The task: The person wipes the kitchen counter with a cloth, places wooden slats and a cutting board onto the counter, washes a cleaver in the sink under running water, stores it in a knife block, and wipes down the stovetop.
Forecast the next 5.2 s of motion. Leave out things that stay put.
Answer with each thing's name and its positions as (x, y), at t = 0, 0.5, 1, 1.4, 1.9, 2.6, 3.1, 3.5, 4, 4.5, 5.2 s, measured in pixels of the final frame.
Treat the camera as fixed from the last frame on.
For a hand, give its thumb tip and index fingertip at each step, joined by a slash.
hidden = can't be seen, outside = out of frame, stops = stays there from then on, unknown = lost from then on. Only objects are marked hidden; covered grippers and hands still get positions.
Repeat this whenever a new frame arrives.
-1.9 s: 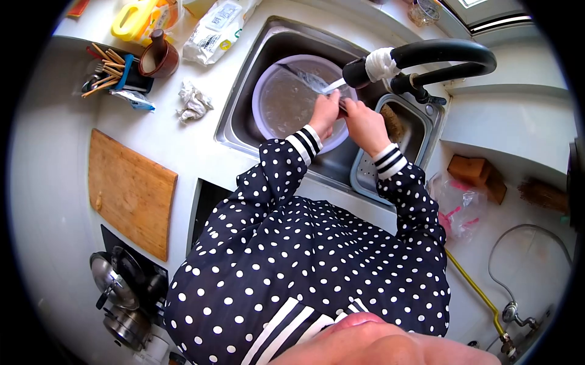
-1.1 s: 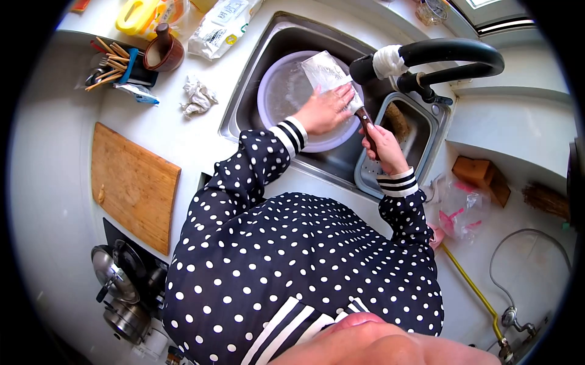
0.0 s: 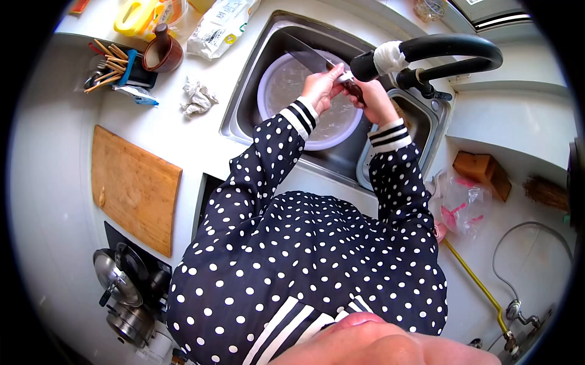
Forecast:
cleaver with wooden handle: (324, 68) (325, 83) (342, 115) (334, 109) (339, 100) (339, 132) (365, 179) (336, 191) (360, 226) (374, 202) (463, 254)
left hand: (340, 65)/(344, 72) (326, 79)/(336, 82) (340, 139)/(348, 137) (332, 129)/(341, 126) (335, 125)/(344, 122) (338, 131)/(348, 133) (292, 142)/(295, 133) (312, 142)/(314, 124) (317, 147)/(318, 143) (320, 144)/(322, 141) (391, 181)/(393, 178)
right hand: (353, 74)/(346, 81) (343, 90)/(332, 87) (450, 105)/(459, 105) (447, 90)/(449, 87) (444, 93)/(447, 89) (349, 159)/(353, 142) (394, 158)/(402, 143) (376, 149)/(373, 131) (388, 177)/(403, 159) (394, 160)/(407, 147) (471, 227)/(472, 220)

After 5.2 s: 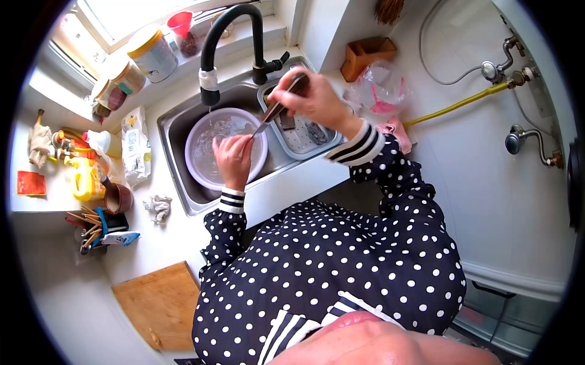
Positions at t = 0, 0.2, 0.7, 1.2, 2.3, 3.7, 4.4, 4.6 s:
cleaver with wooden handle: (277, 108) (348, 58) (407, 21) (392, 20) (379, 29) (385, 31) stops
grey cleaning cloth: (348, 112) (348, 112) (348, 112) (348, 112) (348, 112) (348, 112) (353, 103) (363, 114)
left hand: (252, 141)/(250, 138) (284, 109)/(277, 103) (356, 60)/(353, 50) (355, 57)/(356, 53) (357, 58)/(357, 52) (314, 120)/(311, 121) (259, 195)/(258, 198) (251, 210)/(251, 213)
right hand: (280, 94)/(283, 90) (379, 38)/(377, 36) (428, 11)/(428, 10) (404, 11)/(406, 11) (377, 32)/(379, 31) (361, 59)/(361, 56) (346, 112)/(345, 106) (361, 129)/(359, 115)

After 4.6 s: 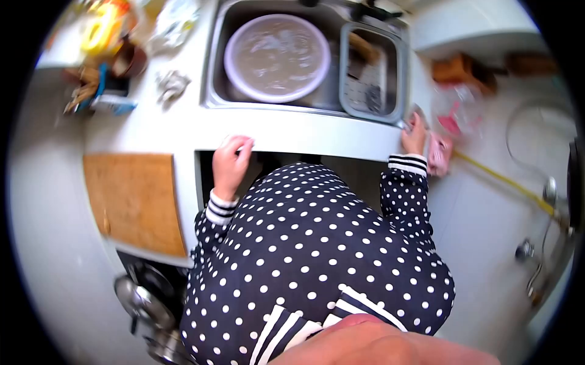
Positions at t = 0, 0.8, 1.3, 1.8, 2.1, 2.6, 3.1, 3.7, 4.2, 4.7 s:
grey cleaning cloth: (417, 118) (421, 66) (329, 126) (246, 122) (198, 122) (224, 124) (200, 129) stops
crumpled used wipe: (172, 87) (172, 87) (172, 87) (172, 87) (172, 87) (172, 87) (153, 127) (180, 187) (199, 194) (207, 274)
fresh white wipe: hidden hidden hidden hidden hidden hidden hidden (171, 133) (154, 87) (162, 207)
left hand: (250, 142)/(249, 145) (338, 139)/(334, 139) (302, 148)/(298, 148) (205, 190)/(208, 191) (199, 199)/(200, 201) (194, 69)/(174, 64) (153, 108)/(151, 101) (164, 190)/(168, 183) (178, 196)/(187, 187) (200, 282)/(197, 274)
right hand: (405, 129)/(412, 115) (416, 75)/(413, 64) (321, 147)/(318, 131) (253, 142)/(236, 132) (213, 135)/(194, 134) (228, 153)/(215, 147) (175, 99)/(176, 84) (154, 124)/(159, 123) (145, 82)/(150, 77) (148, 210)/(148, 204)

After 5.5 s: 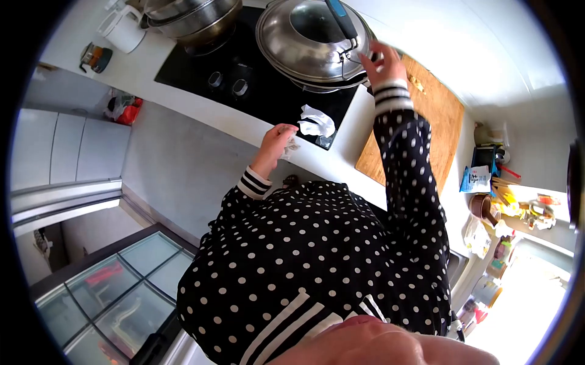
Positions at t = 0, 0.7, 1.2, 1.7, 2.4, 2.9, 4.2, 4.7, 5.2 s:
crumpled used wipe: (290, 146) (270, 153) (270, 149) (267, 146) (290, 161) (253, 132) (314, 113) (336, 99) (351, 97)
fresh white wipe: (316, 121) (316, 121) (316, 121) (316, 121) (311, 121) (267, 111) (255, 119) (259, 128) (256, 127)
left hand: (292, 127)/(296, 128) (266, 135)/(272, 136) (265, 133)/(271, 133) (262, 130)/(268, 133) (293, 157)/(294, 153) (249, 120)/(257, 119) (251, 122)/(257, 115) (258, 125)/(262, 121) (255, 125)/(260, 120)
right hand: (358, 57)/(371, 45) (343, 33)/(356, 23) (347, 34)/(355, 15) (345, 46)/(355, 22) (315, 133)/(311, 119) (272, 124)/(275, 113) (309, 124)/(311, 111) (327, 105)/(333, 98) (337, 99)/(342, 90)

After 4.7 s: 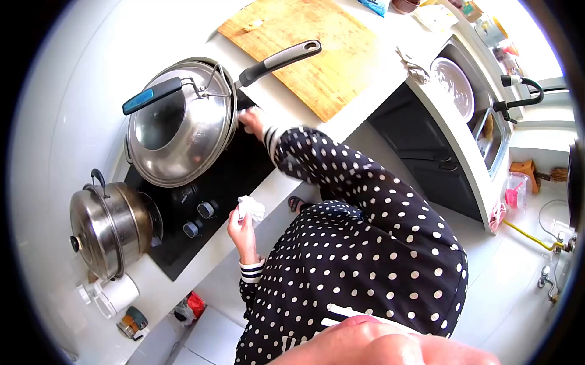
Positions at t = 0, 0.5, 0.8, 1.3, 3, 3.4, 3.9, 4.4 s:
crumpled used wipe: (245, 117) (247, 100) (246, 109) (241, 103) (241, 103) (237, 74) (288, 130) (308, 145)
fresh white wipe: (250, 210) (249, 212) (250, 212) (248, 213) (251, 211) (240, 214) (246, 212) (231, 225)
left hand: (247, 210)/(245, 205) (247, 213)/(242, 207) (247, 213)/(243, 206) (244, 214)/(240, 208) (248, 211)/(244, 204) (237, 214)/(233, 208) (244, 215)/(239, 206) (231, 224)/(226, 217)
right hand: (249, 130)/(243, 121) (245, 115)/(237, 108) (248, 128)/(238, 121) (245, 116)/(238, 106) (241, 110)/(238, 105) (238, 86)/(233, 83) (307, 138)/(292, 132) (317, 146)/(310, 137)

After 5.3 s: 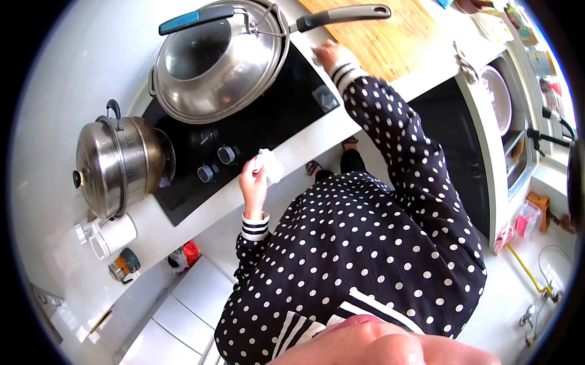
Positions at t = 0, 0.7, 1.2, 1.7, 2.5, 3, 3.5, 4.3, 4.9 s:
crumpled used wipe: (319, 57) (316, 60) (346, 98) (311, 140) (257, 129) (286, 87) hidden hidden hidden
fresh white wipe: (269, 166) (280, 160) (252, 170) (244, 205) (171, 222) stops
left hand: (265, 164)/(261, 157) (277, 161)/(273, 153) (254, 176)/(248, 168) (245, 211)/(236, 205) (201, 210)/(189, 203) (222, 203)/(211, 194) (223, 202)/(214, 194) (231, 197)/(225, 188) (232, 196)/(226, 188)
right hand: (321, 55)/(318, 54) (324, 71)/(312, 62) (352, 104)/(342, 97) (323, 148)/(313, 138) (267, 134)/(259, 125) (289, 95)/(282, 86) (288, 78)/(286, 68) (273, 80)/(272, 73) (263, 68)/(263, 60)

